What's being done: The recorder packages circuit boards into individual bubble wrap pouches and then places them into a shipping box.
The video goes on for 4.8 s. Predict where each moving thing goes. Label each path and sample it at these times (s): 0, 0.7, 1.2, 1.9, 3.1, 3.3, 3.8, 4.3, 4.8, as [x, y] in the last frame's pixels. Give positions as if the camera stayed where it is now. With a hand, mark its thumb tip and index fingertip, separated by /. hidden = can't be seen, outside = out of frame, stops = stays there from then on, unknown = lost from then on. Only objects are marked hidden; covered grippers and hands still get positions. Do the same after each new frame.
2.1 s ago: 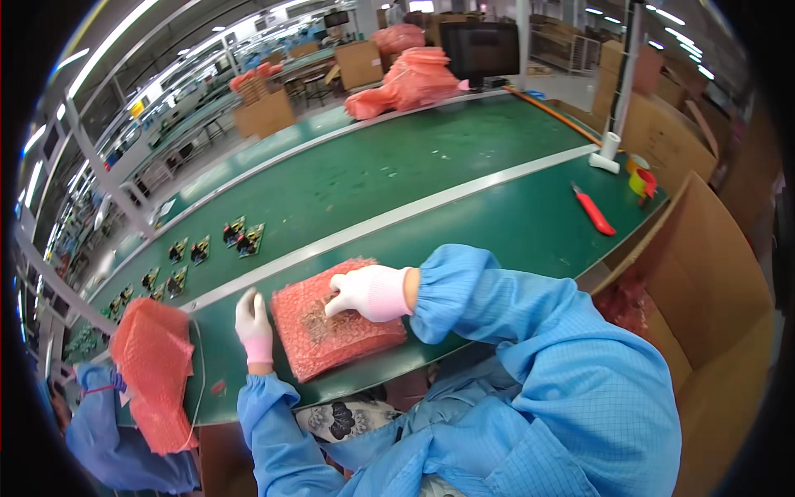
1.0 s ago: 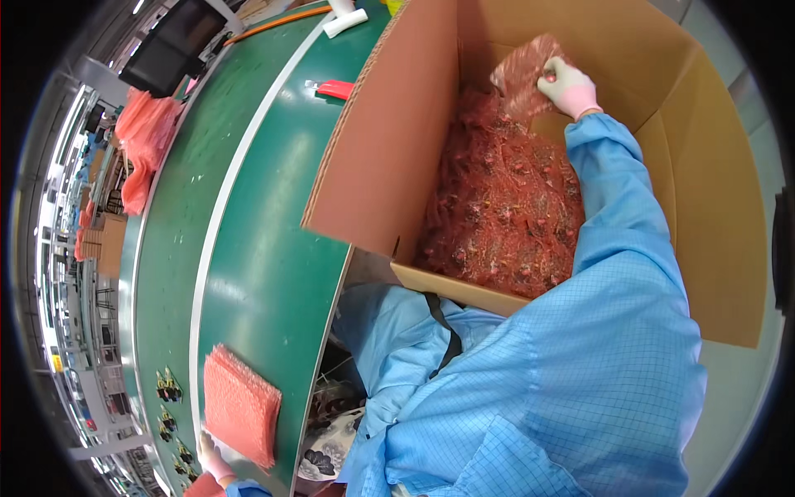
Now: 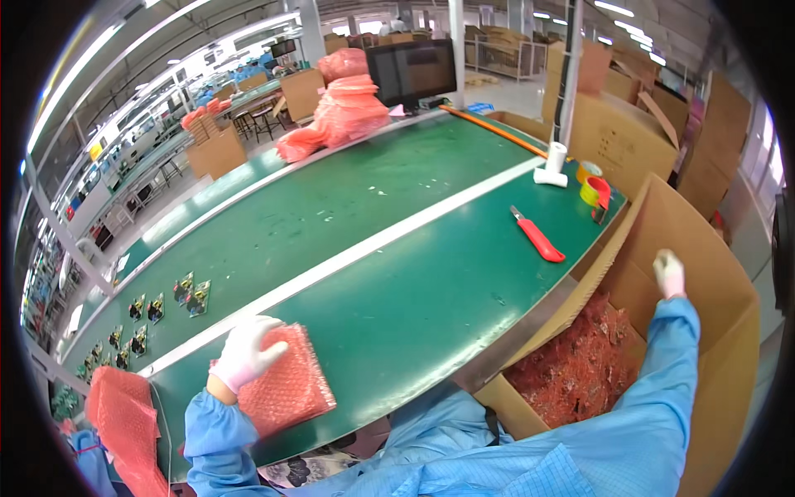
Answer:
green circuit board: [197, 297] [197, 297] [204, 301] [366, 342] [294, 353] [308, 364] [254, 390] [256, 397] [429, 419]
pink bubble wrap pouch: [283, 379] [283, 379] [283, 379] [277, 379] [260, 381] [288, 388] [264, 390] [274, 396] [347, 408]
left hand: [282, 345]/[276, 321] [313, 355]/[299, 329] [322, 362]/[317, 329] [285, 385]/[274, 364] [248, 362]/[242, 357] [275, 369]/[270, 366] [215, 343]/[209, 334] [195, 369]/[193, 364] [191, 364]/[188, 359]
right hand: [653, 260]/[655, 252] [221, 274]/[216, 256] [201, 301]/[203, 290] [393, 357]/[374, 347] [320, 359]/[301, 348] [330, 372]/[308, 351] [293, 318]/[271, 311] [283, 382]/[260, 386] [452, 396]/[448, 356]

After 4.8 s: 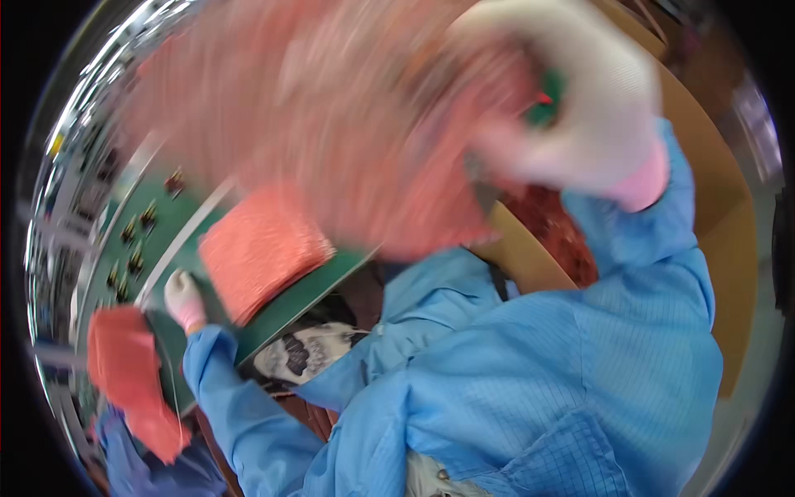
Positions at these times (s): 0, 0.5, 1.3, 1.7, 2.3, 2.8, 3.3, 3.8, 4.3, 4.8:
green circuit board: [453, 81] [648, 197] hidden hidden hidden hidden hidden hidden hidden hidden
pink bubble wrap pouch: [342, 118] [644, 199] hidden hidden hidden hidden hidden hidden hidden hidden
green circuit board: [174, 183] [174, 183] [174, 183] [174, 183] [185, 170] [199, 135] [306, 155] [276, 217] [256, 254] [288, 125]
pink bubble wrap pouch: [263, 252] [263, 252] [263, 252] [263, 252] [263, 252] [263, 252] [271, 242] [264, 231] [262, 248] [233, 158]
left hand: [180, 276]/[177, 273] [175, 283]/[172, 279] [249, 212]/[245, 197] [286, 193]/[272, 179] [306, 193]/[301, 185] [276, 189]/[251, 170] [277, 239]/[272, 233] [267, 220]/[261, 209] [181, 262]/[173, 254] [191, 258]/[188, 254]
right hand: [469, 115]/[457, 54] [650, 199]/[659, 198] [624, 215]/[632, 206] outside [182, 172]/[189, 159] [222, 131]/[216, 119] [354, 164]/[328, 147] [297, 213]/[264, 197] [268, 207]/[240, 228] [319, 144]/[288, 122]

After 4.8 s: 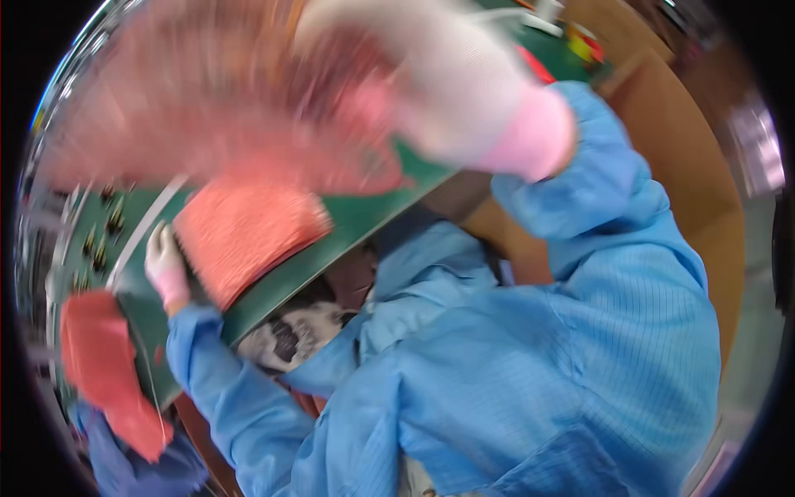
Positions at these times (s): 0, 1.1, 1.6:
green circuit board: [325, 62] [628, 237] hidden
pink bubble wrap pouch: [236, 99] [628, 238] hidden
left hand: [165, 228]/[162, 223] [114, 212]/[115, 210] [176, 143]/[177, 133]
right hand: [350, 96]/[317, 61] [624, 235]/[631, 233] [625, 234]/[637, 231]

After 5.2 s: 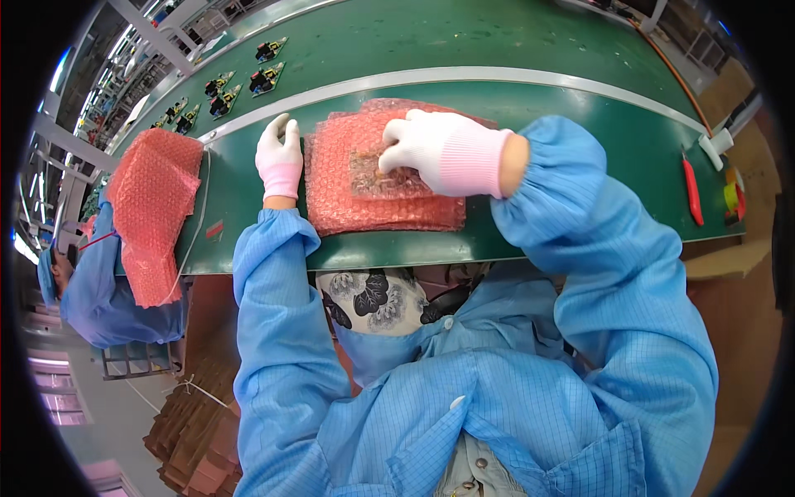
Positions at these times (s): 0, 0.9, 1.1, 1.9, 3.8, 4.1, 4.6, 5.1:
green circuit board: [389, 174] hidden hidden [659, 386] hidden hidden hidden hidden
pink bubble wrap pouch: [404, 155] [759, 289] hidden [656, 385] hidden hidden hidden hidden
green circuit board: [266, 80] hidden hidden hidden [290, 73] [295, 60] [482, 31] [486, 32]
pink bubble wrap pouch: hidden [387, 171] [387, 171] [387, 171] [387, 171] [387, 171] [387, 171] [404, 172]
left hand: [292, 121]/[286, 115] [279, 126]/[277, 122] [273, 126]/[269, 121] [247, 101]/[241, 96] [428, 130]/[469, 119] [458, 151]/[464, 103] [424, 137]/[420, 109] [415, 168]/[411, 158]

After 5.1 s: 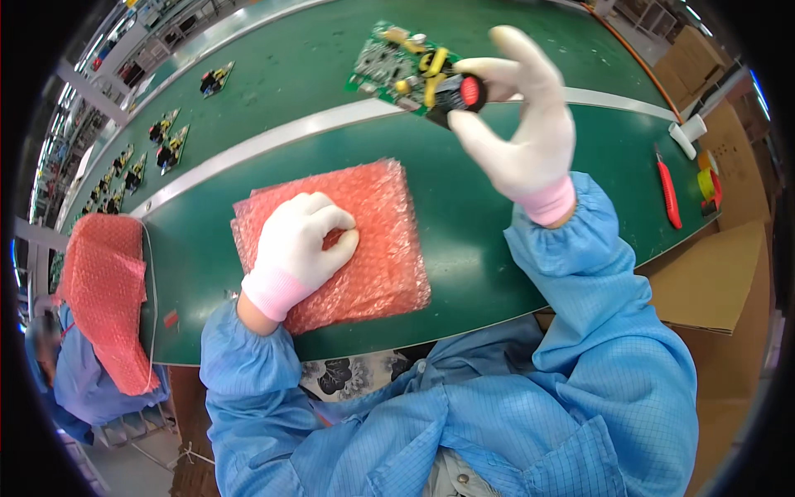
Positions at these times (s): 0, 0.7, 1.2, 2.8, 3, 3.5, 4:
green circuit board: [414, 75] [364, 220] [294, 267] [548, 243] [476, 190] [497, 183] [497, 183]
pink bubble wrap pouch: [342, 242] [322, 239] [309, 261] [543, 240] [479, 185] [493, 188] [493, 188]
flat brown cardboard sheet: hidden hidden hidden hidden [246, 431] [250, 412] [193, 459]
left hand: [352, 238]/[345, 228] [330, 222]/[327, 216] [225, 158]/[228, 144] [123, 324]/[124, 304] [199, 419]/[192, 410] [253, 431]/[247, 429] outside
right hand: [466, 113]/[500, 32] [416, 227]/[362, 147] [399, 141]/[357, 97] [550, 247]/[555, 221] [501, 172]/[502, 137] [453, 292]/[433, 274] [446, 281]/[430, 262]

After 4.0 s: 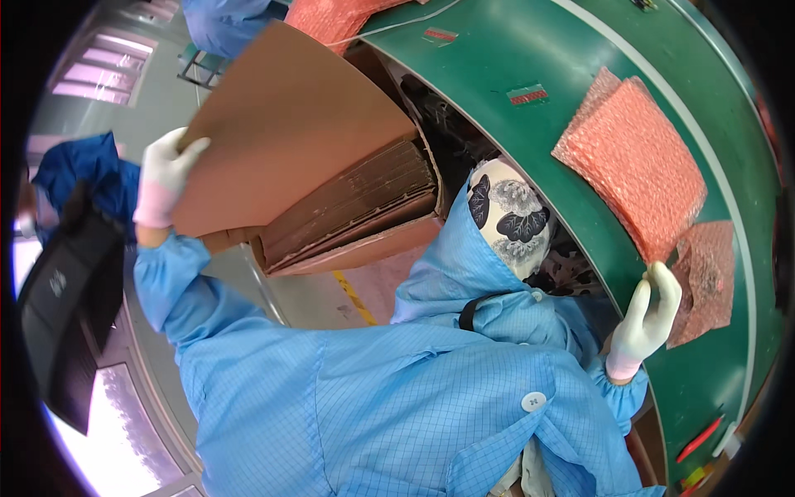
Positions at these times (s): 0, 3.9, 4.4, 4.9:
flat brown cardboard sheet: [292, 130] outside outside [546, 480]
right hand: [643, 283]/[658, 264] outside outside outside

